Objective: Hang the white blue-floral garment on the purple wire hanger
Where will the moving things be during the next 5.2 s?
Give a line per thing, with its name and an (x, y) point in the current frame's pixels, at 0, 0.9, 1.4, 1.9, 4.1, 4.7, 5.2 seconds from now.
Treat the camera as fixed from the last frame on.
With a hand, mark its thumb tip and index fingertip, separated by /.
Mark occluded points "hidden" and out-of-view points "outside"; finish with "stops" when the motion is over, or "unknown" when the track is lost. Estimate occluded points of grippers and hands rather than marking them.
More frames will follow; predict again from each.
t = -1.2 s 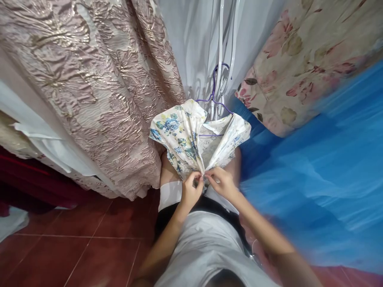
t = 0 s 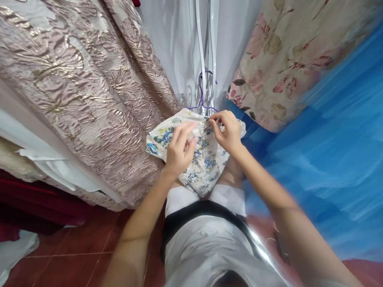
white blue-floral garment: (200, 153) (194, 149) (206, 171) (218, 181) (170, 206) (195, 152) (196, 154)
purple wire hanger: (202, 110) (202, 110) (202, 110) (202, 110) (178, 120) (200, 117) (210, 115)
left hand: (198, 141)/(199, 132) (140, 118)/(145, 126) (200, 152)/(199, 155) (219, 186)/(218, 182) unknown
right hand: (211, 120)/(210, 122) (200, 169)/(200, 172) (193, 173)/(195, 169) (226, 165)/(224, 172) (176, 146)/(174, 145) (211, 184)/(209, 186) (205, 169)/(204, 166)

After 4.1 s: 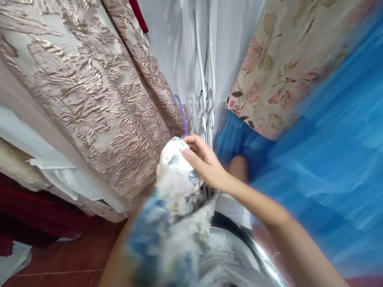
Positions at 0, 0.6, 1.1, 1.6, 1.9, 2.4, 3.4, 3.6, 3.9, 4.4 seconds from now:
white blue-floral garment: (177, 211) (198, 159) (198, 162) (204, 160) (204, 160) (207, 159) (210, 159) (210, 160) (204, 146) (220, 163)
purple wire hanger: (185, 130) (203, 127) (212, 125) stops
right hand: (182, 154)/(180, 152) (215, 190)/(212, 193) (207, 176)/(207, 174) (202, 176)/(203, 183) (202, 176)/(202, 178) (210, 184)/(213, 191) (210, 128)/(214, 137) (210, 133)/(213, 141) (207, 157)/(208, 161) (205, 184)/(204, 179)

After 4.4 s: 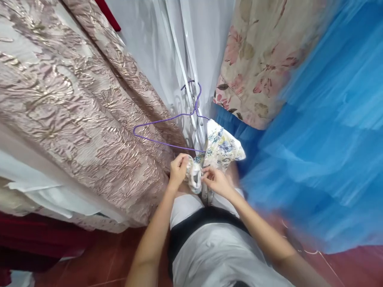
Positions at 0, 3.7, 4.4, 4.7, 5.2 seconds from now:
white blue-floral garment: (214, 158) (190, 157) (192, 155) (193, 152) (193, 152)
left hand: (188, 158)/(191, 161) (184, 171)/(188, 165) (201, 184)/(200, 180) (204, 180)/(205, 181) (205, 180)/(206, 181)
right hand: (203, 180)/(201, 175) (208, 172)/(207, 168) (202, 180)/(201, 179) (207, 177)/(204, 176) (208, 179)/(205, 179)

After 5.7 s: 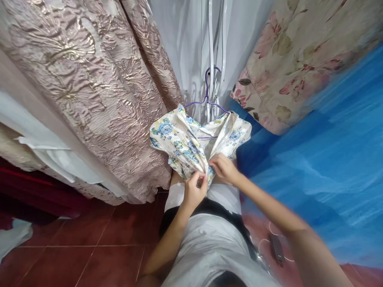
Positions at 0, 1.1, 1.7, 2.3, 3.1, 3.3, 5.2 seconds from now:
white blue-floral garment: (199, 145) (204, 150) (200, 144) (212, 185) (201, 152) (202, 142) hidden
left hand: (206, 178)/(206, 182) (205, 115)/(206, 121) (145, 117)/(152, 122) (215, 173)/(216, 172) (157, 134)/(159, 133) (158, 107)/(163, 104) unknown
right hand: (212, 164)/(209, 165) (209, 125)/(207, 127) (207, 167)/(206, 169) (210, 175)/(212, 183) (228, 121)/(228, 121) (228, 123)/(226, 124) (212, 169)/(219, 148)

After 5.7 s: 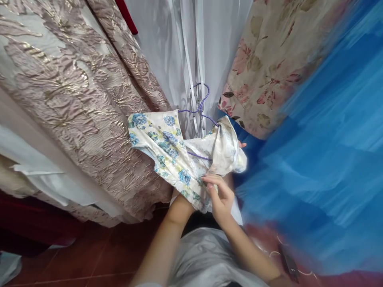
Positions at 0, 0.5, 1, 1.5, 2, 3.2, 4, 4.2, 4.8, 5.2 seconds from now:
white blue-floral garment: (189, 158) (193, 161) (198, 159) (202, 158) (202, 156) (203, 150) (215, 167) (213, 167) (222, 184) (224, 177)
right hand: (210, 185)/(203, 183) (206, 178)/(206, 179) (202, 182)/(202, 186) (207, 182)/(209, 185) (205, 128)/(205, 131) (210, 166)/(211, 170) (232, 155)/(243, 139) (216, 171)/(215, 156) (226, 176)/(225, 181) (231, 172)/(235, 176)

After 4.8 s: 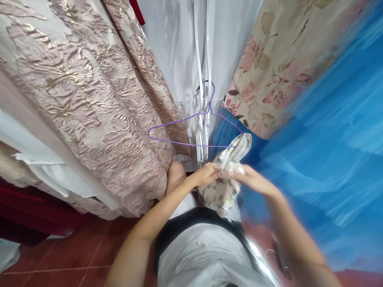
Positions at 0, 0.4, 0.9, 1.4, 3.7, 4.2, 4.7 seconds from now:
white blue-floral garment: (223, 182) (225, 175) (217, 172) (204, 160) (216, 181) (187, 155) (189, 159)
purple wire hanger: (208, 123) (208, 123) (208, 123) (208, 123) (200, 112) (200, 117) (199, 121)
left hand: (222, 176)/(222, 178) (219, 171)/(222, 171) (174, 158)/(178, 159) (169, 131)/(171, 131) (199, 122)/(205, 120) unknown
right hand: (228, 174)/(226, 179) (233, 170)/(236, 175) (245, 147)/(248, 151) (225, 143)/(229, 147) unknown

